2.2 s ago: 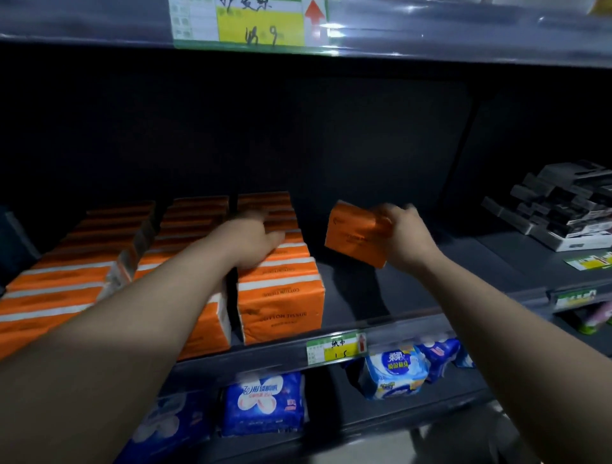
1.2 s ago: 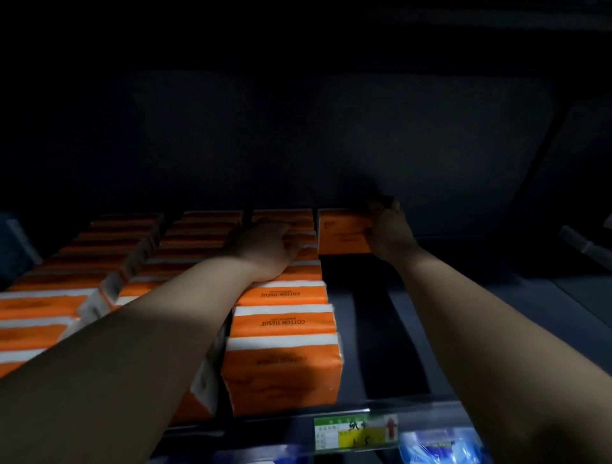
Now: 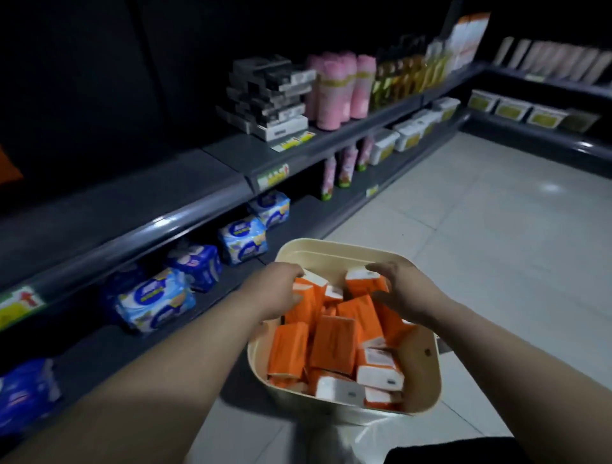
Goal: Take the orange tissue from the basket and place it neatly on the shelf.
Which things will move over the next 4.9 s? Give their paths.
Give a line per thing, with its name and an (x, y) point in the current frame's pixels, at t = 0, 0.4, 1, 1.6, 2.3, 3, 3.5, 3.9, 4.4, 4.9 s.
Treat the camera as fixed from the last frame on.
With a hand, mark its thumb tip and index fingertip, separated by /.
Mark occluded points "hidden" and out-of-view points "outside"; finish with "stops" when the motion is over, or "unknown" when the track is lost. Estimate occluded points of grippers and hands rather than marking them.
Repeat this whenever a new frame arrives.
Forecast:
orange tissue pack: (334, 344) (334, 344) (331, 302) (302, 274) (85, 205) outside outside outside stops
orange tissue pack: (392, 322) (392, 322) (393, 315) (377, 286) (206, 180) (58, 140) (38, 148) outside outside outside
left hand: (302, 295)/(303, 273) (341, 338)/(342, 311) (337, 302)/(322, 285) (304, 264)/(284, 254) (67, 179)/(33, 168) outside outside outside outside outside
right hand: (371, 291)/(365, 263) (403, 284)/(397, 262) (385, 315)/(388, 275) (377, 293)/(373, 257) (208, 166)/(216, 142) (71, 133)/(75, 117) (61, 141)/(51, 119) (9, 166)/outside outside outside

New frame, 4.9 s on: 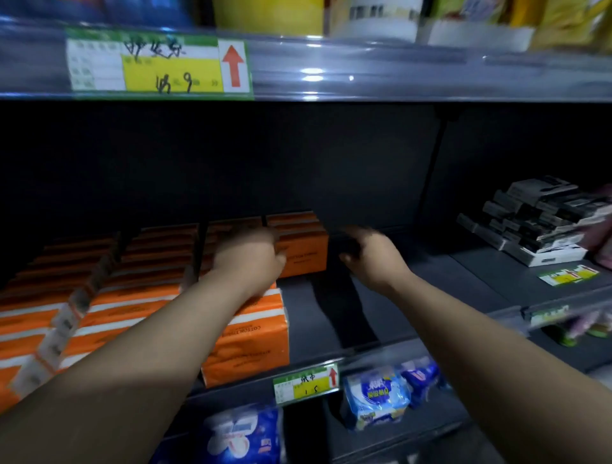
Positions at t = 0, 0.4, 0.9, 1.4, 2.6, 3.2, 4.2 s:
orange tissue pack: outside outside outside outside outside (455, 326) (298, 239)
orange tissue pack: outside outside outside outside outside outside (408, 280)
left hand: (284, 247)/(278, 238) (405, 314)/(388, 291) outside outside outside/(585, 444) (459, 361)/(447, 317) (289, 232)/(262, 205)
right hand: (344, 254)/(336, 226) (492, 345)/(479, 299) outside outside outside outside (418, 290)/(410, 271)

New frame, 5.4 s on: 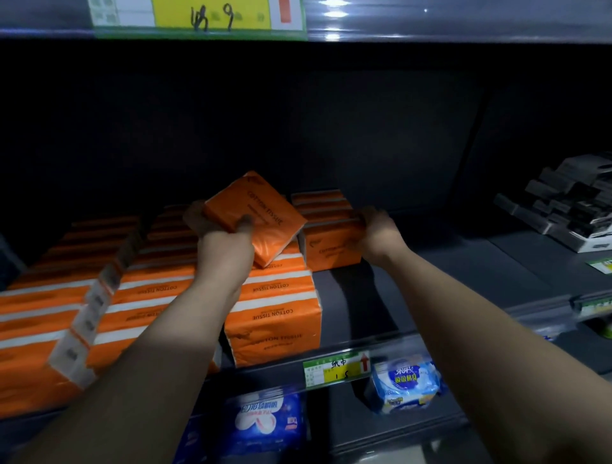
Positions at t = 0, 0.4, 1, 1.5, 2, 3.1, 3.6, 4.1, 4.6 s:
orange tissue pack: (254, 217) (294, 210) (350, 249) (340, 257) (345, 243) stops
orange tissue pack: (335, 244) (337, 229) stops
left hand: (248, 210)/(248, 229) (282, 215)/(257, 211) (283, 255)/(268, 236) (285, 255)/(270, 239) (331, 261)/(317, 241) outside outside outside outside/(598, 412)
right hand: (349, 238)/(350, 217) (349, 202)/(345, 198) (366, 246)/(360, 226) (355, 248)/(344, 226) (409, 270)/(405, 235) outside outside outside outside

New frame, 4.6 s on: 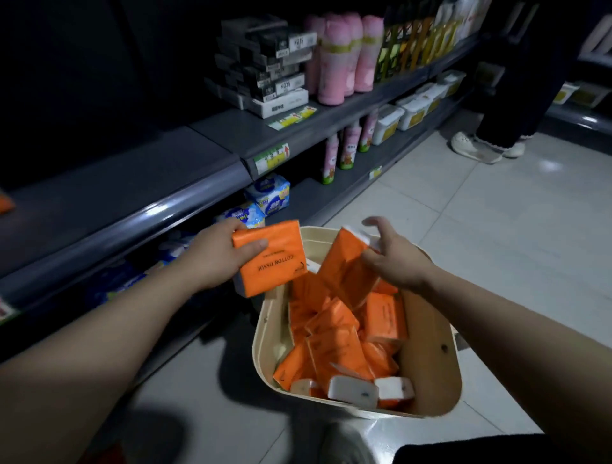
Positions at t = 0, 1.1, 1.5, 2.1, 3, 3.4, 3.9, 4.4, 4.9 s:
orange tissue pack: (271, 257) outside outside outside outside stops
orange tissue pack: (348, 267) (50, 169) (69, 170) (78, 180) outside outside outside outside outside
left hand: (266, 241)/(249, 237) outside outside outside outside outside outside outside (281, 278)/(278, 265)
right hand: (364, 250)/(361, 224) (104, 132)/(65, 131) (57, 164)/(73, 121) (62, 181)/(94, 98) outside outside outside (155, 217)/(141, 161) (374, 284)/(372, 244)

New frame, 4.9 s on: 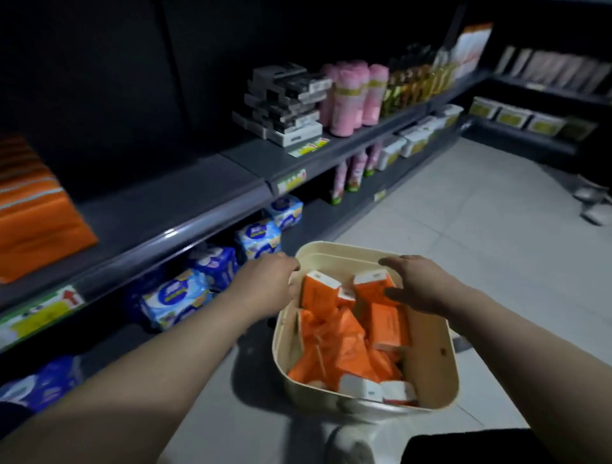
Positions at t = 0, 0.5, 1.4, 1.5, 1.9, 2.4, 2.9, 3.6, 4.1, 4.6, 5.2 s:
orange tissue pack: (346, 359) (346, 359) (343, 306) (337, 298) (312, 289) (303, 272) (186, 228) outside outside outside outside
orange tissue pack: (360, 387) (360, 387) (360, 387) (360, 387) (333, 373) (343, 329) (298, 236) (132, 196) (105, 198) (10, 253) (2, 262)
left hand: (301, 281)/(297, 271) (339, 337)/(334, 325) (332, 312)/(330, 302) (324, 304)/(324, 291) (303, 295)/(301, 279) (294, 278)/(290, 265) (192, 228)/(180, 214) (15, 240)/outside (15, 236)/outside outside outside
right hand: (380, 289)/(378, 255) (393, 337)/(390, 314) (385, 347)/(379, 331) (373, 356)/(368, 341) (327, 387)/(326, 350) (356, 319)/(342, 308) (296, 227)/(314, 210) (136, 198)/(156, 167) (119, 198)/(116, 163) (36, 255)/outside outside

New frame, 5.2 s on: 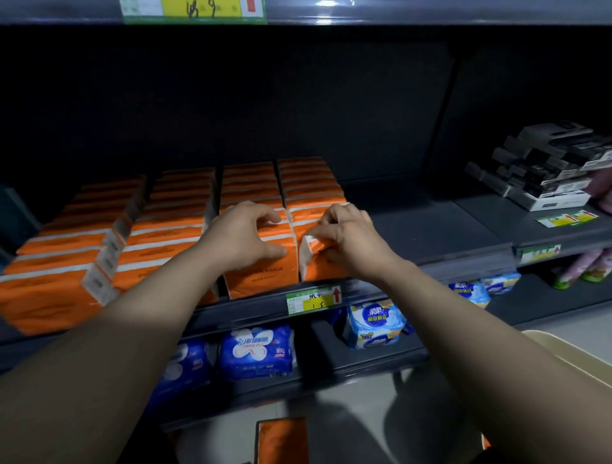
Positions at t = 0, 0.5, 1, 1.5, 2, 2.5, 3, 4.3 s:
orange tissue pack: (323, 256) (348, 251) stops
orange tissue pack: (524, 391) (524, 391) (524, 391) (524, 391) (524, 391) (524, 391) (542, 400) (440, 219)
orange tissue pack: outside outside outside outside outside outside outside (538, 234)
left hand: (290, 251)/(282, 217) (289, 254)/(284, 220) (294, 254)/(288, 221) (404, 259)/(399, 232) (594, 386)/(586, 352) (543, 386)/(554, 380) (552, 398)/(550, 382) (447, 219)/(417, 194)
right hand: (318, 249)/(305, 238) (366, 258)/(365, 220) (363, 256)/(374, 212) (468, 277)/(471, 232) outside outside outside (543, 224)/(549, 233)

